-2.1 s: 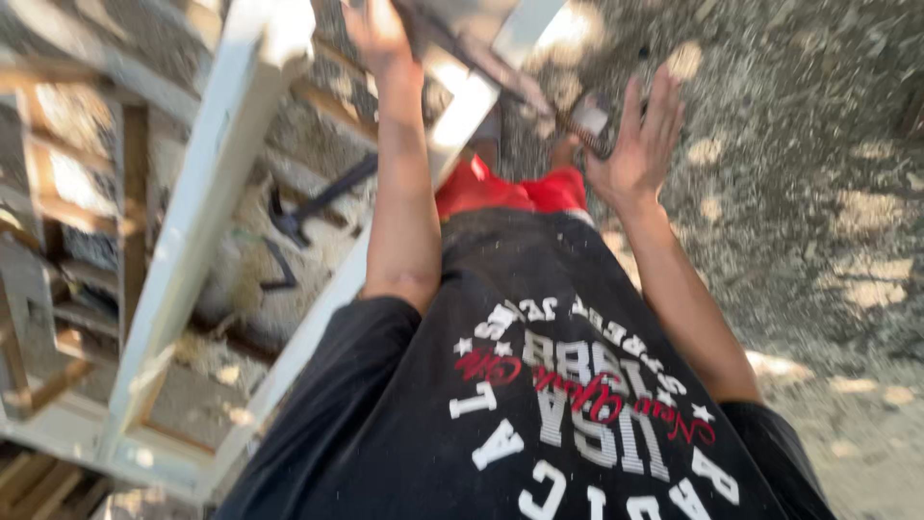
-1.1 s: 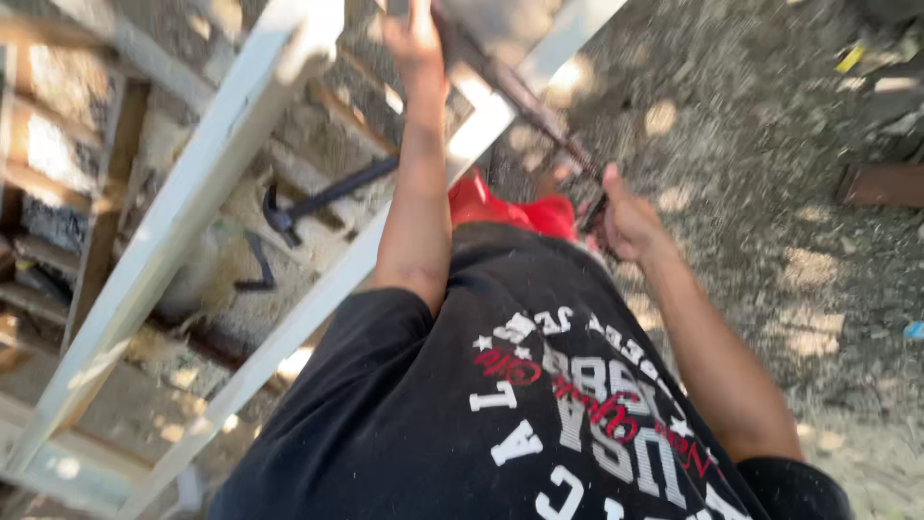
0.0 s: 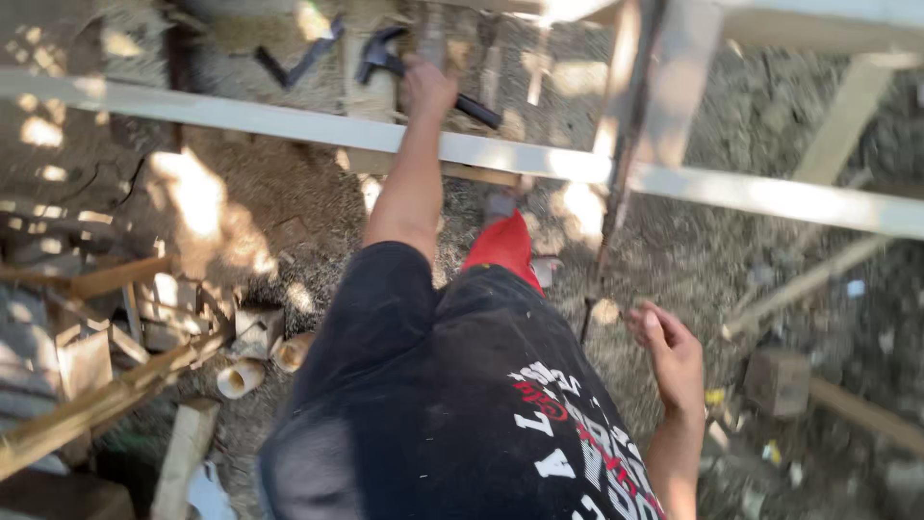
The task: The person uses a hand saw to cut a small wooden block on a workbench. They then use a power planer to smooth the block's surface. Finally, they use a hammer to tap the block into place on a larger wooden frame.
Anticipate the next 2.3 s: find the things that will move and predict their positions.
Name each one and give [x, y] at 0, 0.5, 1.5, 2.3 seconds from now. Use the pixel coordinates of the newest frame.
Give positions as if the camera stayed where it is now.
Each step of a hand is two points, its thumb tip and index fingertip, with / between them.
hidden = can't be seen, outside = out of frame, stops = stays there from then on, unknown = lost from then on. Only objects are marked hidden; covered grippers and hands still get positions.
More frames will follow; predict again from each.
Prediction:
black claw hammer: [419, 79] [470, 66] [838, 226] [737, 174]
left hand: [457, 65]/[429, 65] [486, 59]/[471, 62] [609, 100]/[581, 96] [617, 78]/[595, 89]
right hand: [646, 320]/[641, 308] [670, 199]/[651, 198] [855, 211]/[812, 210] [749, 158]/[733, 174]

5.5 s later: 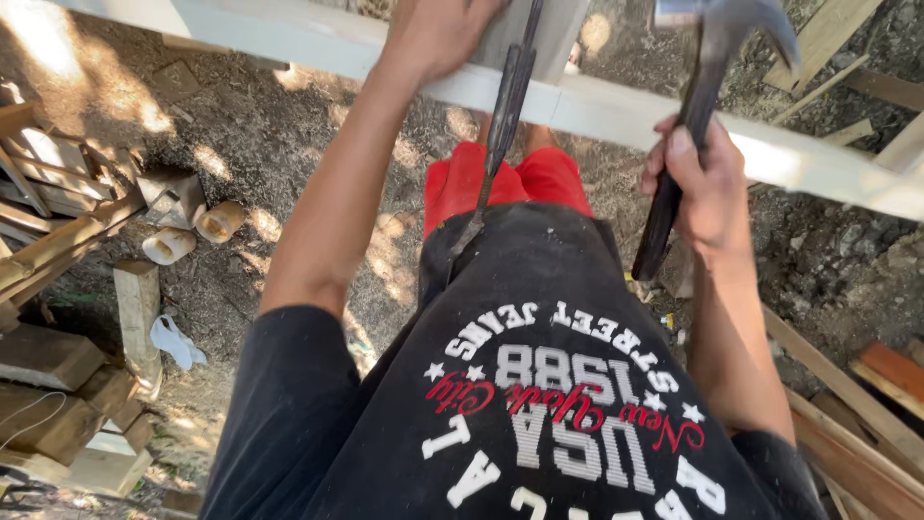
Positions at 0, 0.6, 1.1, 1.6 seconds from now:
black claw hammer: [693, 116] outside hidden hidden
left hand: [492, 2]/[475, 2] [472, 22]/[453, 49] [437, 97]/[396, 98] [471, 89]/[466, 91]
right hand: [670, 142]/[659, 139] outside outside outside

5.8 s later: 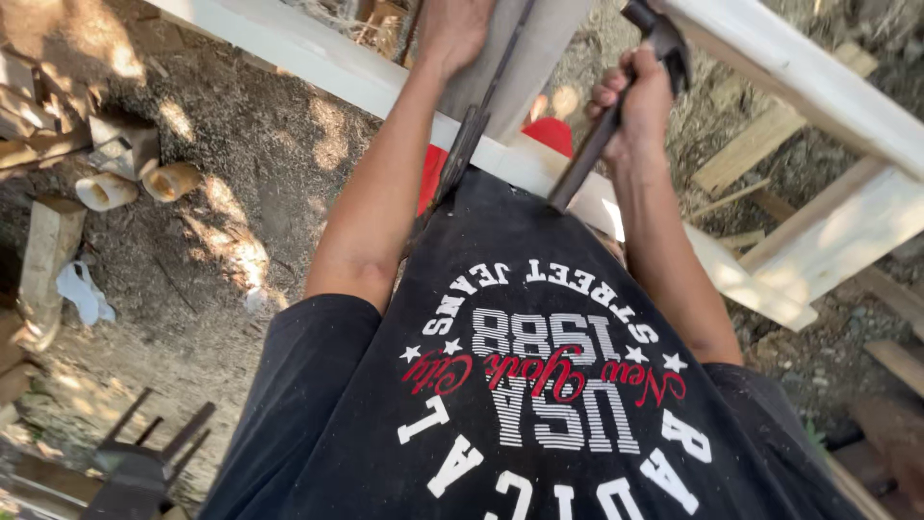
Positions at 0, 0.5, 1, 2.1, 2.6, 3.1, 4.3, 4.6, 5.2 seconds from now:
black claw hammer: [618, 104] [634, 122] [611, 184] [226, 7] outside outside stops
long metal bar clamp: [479, 110] [479, 110] [479, 110] [479, 110] [463, 146] [472, 122] [466, 119] stops
left hand: outside [489, 5]/[485, 10] [455, 34]/[438, 34] outside outside [481, 42]/[506, 33] [412, 125]/[408, 80] [431, 193]/[438, 190] [431, 189]/[434, 186]
right hand: [645, 30]/[624, 53] [660, 63]/[639, 81] [641, 114]/[616, 130] [432, 266]/[444, 248] [361, 273]/[424, 255] [384, 235]/[423, 251] [402, 242]/[418, 249] [398, 233]/[422, 250] [428, 239]/[431, 241]

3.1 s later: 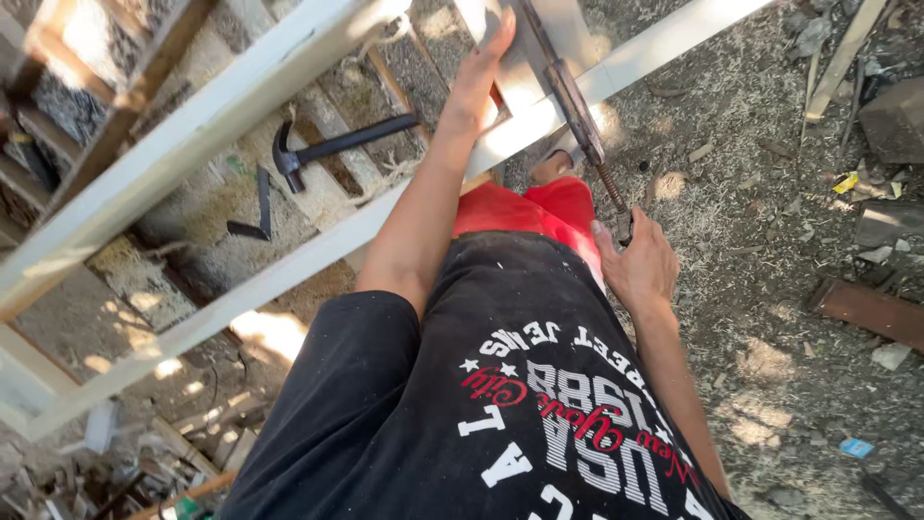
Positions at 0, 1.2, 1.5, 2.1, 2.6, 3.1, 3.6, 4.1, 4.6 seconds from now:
long metal bar clamp: [557, 75] [551, 78] [545, 78] [548, 84] [548, 85] [538, 84] [527, 87] [561, 67] outside
left hand: [503, 30]/[510, 16] [525, 124]/[490, 107] [592, 163]/[593, 156] [587, 162]/[587, 158] [584, 170]/[582, 165] [583, 198]/[582, 197] [575, 201]/[580, 197] [623, 126]/[617, 116] [357, 122]/[360, 113]
right hand: [597, 227]/[640, 208] [616, 214]/[635, 209] [605, 209]/[639, 205] [632, 186]/[637, 191] [663, 144]/[667, 167] [658, 140]/[659, 162] [644, 136]/[645, 157] [653, 138]/[646, 152] [729, 25]/[712, 29]

